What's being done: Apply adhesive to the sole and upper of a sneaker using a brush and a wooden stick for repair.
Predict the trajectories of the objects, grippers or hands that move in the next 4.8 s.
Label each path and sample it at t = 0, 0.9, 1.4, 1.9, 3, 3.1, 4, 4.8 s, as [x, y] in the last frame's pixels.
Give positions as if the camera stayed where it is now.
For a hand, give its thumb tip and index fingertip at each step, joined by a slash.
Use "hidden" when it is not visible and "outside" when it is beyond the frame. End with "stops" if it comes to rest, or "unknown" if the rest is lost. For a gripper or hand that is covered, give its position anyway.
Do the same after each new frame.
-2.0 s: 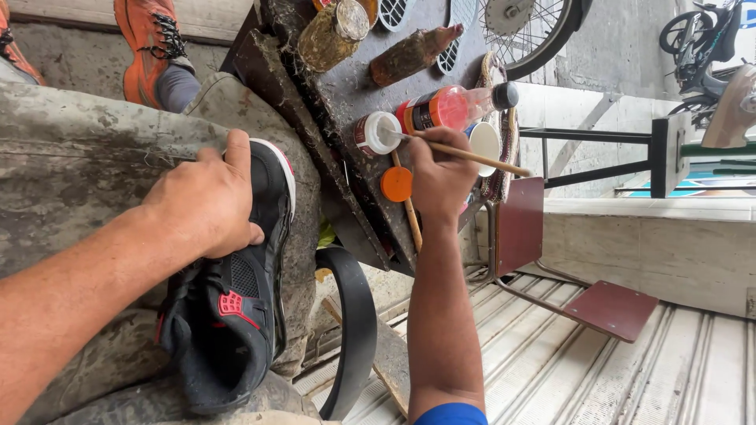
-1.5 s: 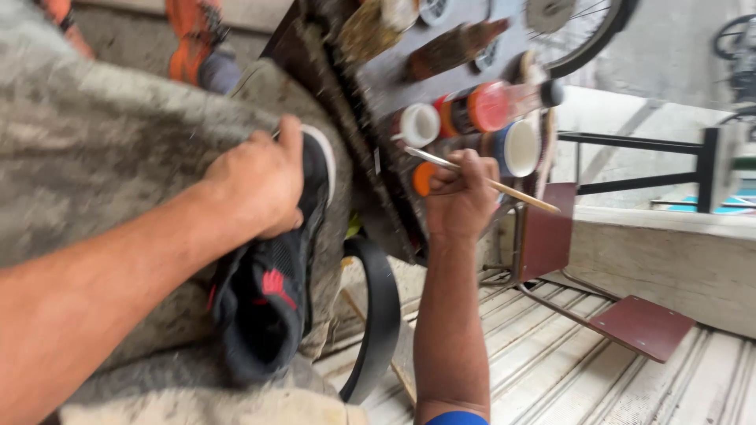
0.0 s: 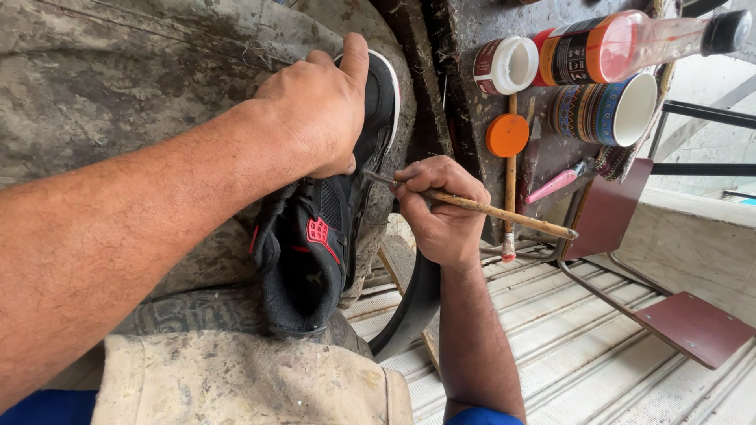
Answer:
long wooden-handled glue brush: [469, 204] [474, 199] [471, 199] [444, 211] [469, 203] [470, 209] [466, 212] [478, 198]
left hand: [350, 175]/[350, 34] [336, 163]/[349, 36] [331, 157]/[350, 37] [354, 146]/[358, 36] [347, 150]/[354, 37] [336, 157]/[352, 36] stops
right hand: [400, 182]/[408, 194] [410, 164]/[419, 176] [413, 160]/[415, 174] [390, 180]/[382, 190] [400, 178]/[396, 184] [398, 184]/[397, 189] [403, 184]/[409, 193] [415, 159]/[419, 175]

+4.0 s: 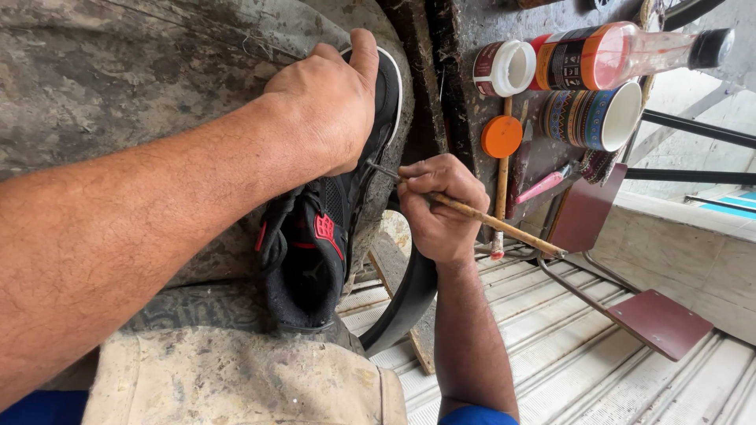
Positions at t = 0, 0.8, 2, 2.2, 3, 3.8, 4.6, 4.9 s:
long wooden-handled glue brush: [465, 209] [478, 196] [477, 230] [608, 220] [615, 126] [462, 245] [447, 253] [435, 259]
left hand: [329, 153]/[354, 29] [330, 151]/[355, 29] [334, 157]/[358, 27] [351, 204]/[313, 55] [337, 193]/[333, 62] [335, 200]/[341, 52] stops
right hand: [403, 180]/[410, 189] [416, 156]/[421, 172] [400, 229]/[396, 236] [518, 173]/[534, 184] [568, 99]/[581, 98] [392, 216]/[402, 226] [392, 213]/[391, 222] [381, 230]/[378, 239]

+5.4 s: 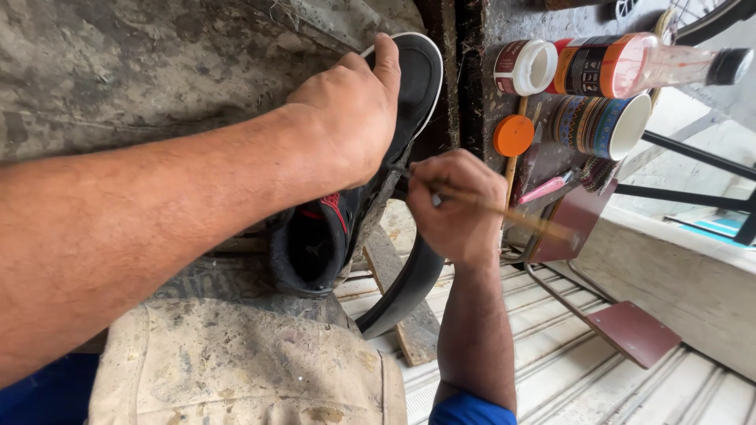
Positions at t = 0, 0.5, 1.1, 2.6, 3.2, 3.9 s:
black sneaker with red accents: [360, 183] [368, 184] [361, 186] [362, 187] [348, 168] [268, 222]
long wooden-handled glue brush: [482, 203] [490, 169] [468, 216] [491, 169] [513, 272] [381, 275]
left hand: [346, 152]/[383, 35] [357, 157]/[385, 41] [341, 165]/[387, 40] [346, 151]/[385, 42] [359, 182]/[369, 27] [286, 228]/outside
right hand: [421, 177]/[415, 181] [420, 151]/[424, 156] [401, 191]/[411, 199] [418, 157]/[423, 166] [454, 264]/[447, 268] [386, 260]/[405, 184]

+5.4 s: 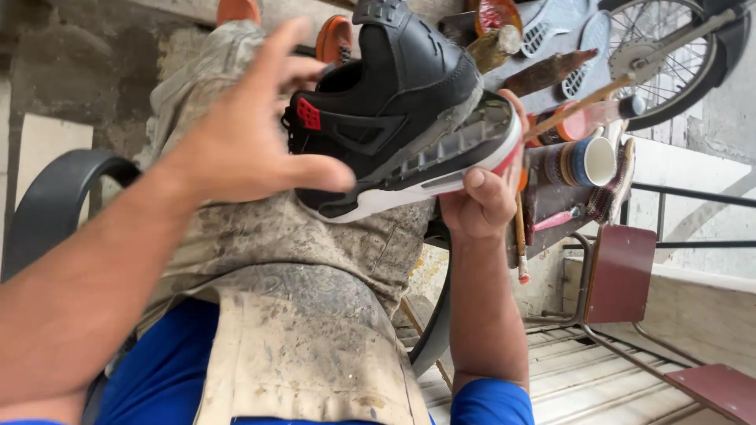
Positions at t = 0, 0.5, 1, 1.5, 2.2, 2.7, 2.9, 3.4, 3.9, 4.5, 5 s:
black sneaker with red accents: [396, 128] [316, 90] [289, 101] [269, 104] [265, 107] [372, 105] [395, 109] [397, 111] [400, 103] [415, 119] [424, 108]
long wooden-handled glue brush: [569, 110] [474, 132] [333, 135] [326, 131] [373, 160] [549, 221] [580, 211] [568, 147] [569, 157] [497, 188] [471, 167]
left hand: [348, 180]/[305, 23] [337, 126]/[316, 30] [281, 143]/[265, 54] [250, 143]/[228, 62] [233, 158]/[214, 112] [360, 142]/[329, 102] [394, 148]/[350, 87] [393, 167]/[346, 98] [395, 158]/[350, 89] [402, 167]/[370, 95] [403, 167]/[373, 92]
right hand: [474, 176]/[503, 95] [411, 139]/[448, 117] [308, 157]/[331, 116] [302, 149]/[337, 109] [326, 146]/[363, 117] [485, 191]/[511, 197] [535, 190]/[543, 188] [529, 135]/[534, 130] [545, 149]/[552, 145] [445, 185]/[455, 177] [414, 174]/[427, 171]

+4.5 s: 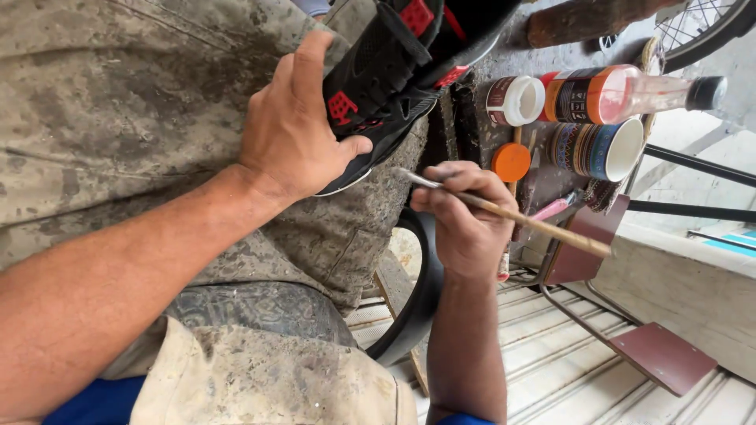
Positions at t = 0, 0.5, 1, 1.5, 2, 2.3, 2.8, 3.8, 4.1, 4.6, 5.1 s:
black sneaker with red accents: [396, 83] [412, 67] [412, 74] [413, 76] [412, 76] [410, 76] [405, 85] [415, 79] [407, 78] [407, 86] [387, 86]
long wooden-handled glue brush: [504, 211] [470, 172] [450, 162] [470, 157] [439, 163] [438, 162] [474, 166] [442, 156] [459, 161] [473, 170] [511, 204]
left hand: [373, 150]/[326, 38] [373, 150]/[331, 34] [372, 149]/[341, 40] [375, 150]/[339, 40] [373, 151]/[340, 43] [374, 148]/[341, 44] [374, 152]/[340, 44] [373, 152]/[342, 47] [373, 152]/[341, 46] [372, 151]/[342, 50] [375, 154]/[327, 44]
right hand: [432, 195]/[447, 187] [390, 170]/[407, 168] [374, 174]/[391, 166] [394, 160]/[412, 157] [365, 177]/[387, 169] [361, 175]/[388, 169] [393, 167]/[418, 163] [367, 175]/[391, 164] [383, 178]/[408, 165] [391, 167]/[416, 166] [417, 171]/[429, 169]

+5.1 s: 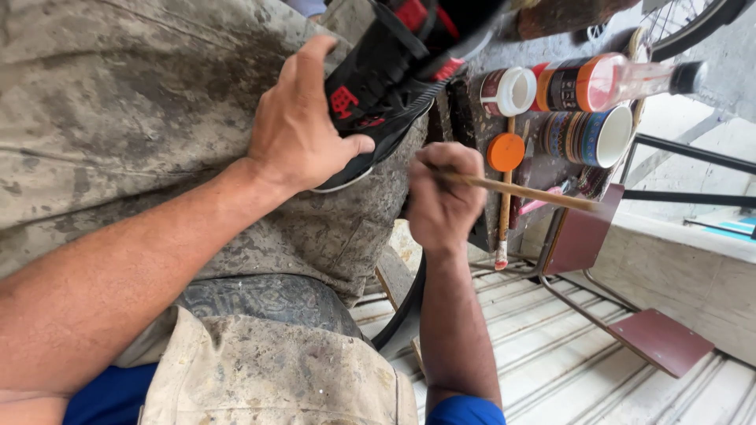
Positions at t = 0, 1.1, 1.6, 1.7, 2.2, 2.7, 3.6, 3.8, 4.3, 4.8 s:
black sneaker with red accents: [387, 80] [285, 112] [285, 109] [285, 105] [292, 109] [287, 111] [325, 110] [333, 105] [328, 98] [382, 121]
long wooden-handled glue brush: [510, 189] [374, 187] [362, 196] [362, 188] [331, 356] [329, 269] [625, 218] [607, 150] [614, 138] [580, 217]
left hand: [377, 147]/[329, 42] [326, 161]/[251, 110] [328, 159]/[249, 117] [330, 158]/[250, 117] [335, 166]/[245, 113] [328, 173]/[238, 115] [314, 192]/[261, 96] [334, 199]/[284, 97] [329, 163]/[277, 89] [355, 174]/[323, 62]
right hand: [419, 162]/[431, 159] [342, 209]/[369, 176] [328, 221]/[367, 184] [328, 216]/[367, 179] [307, 333]/[330, 318] [323, 247]/[354, 250] [571, 181]/[571, 175] [554, 125]/[559, 123] [567, 115]/[577, 115] [573, 194]/[572, 184]

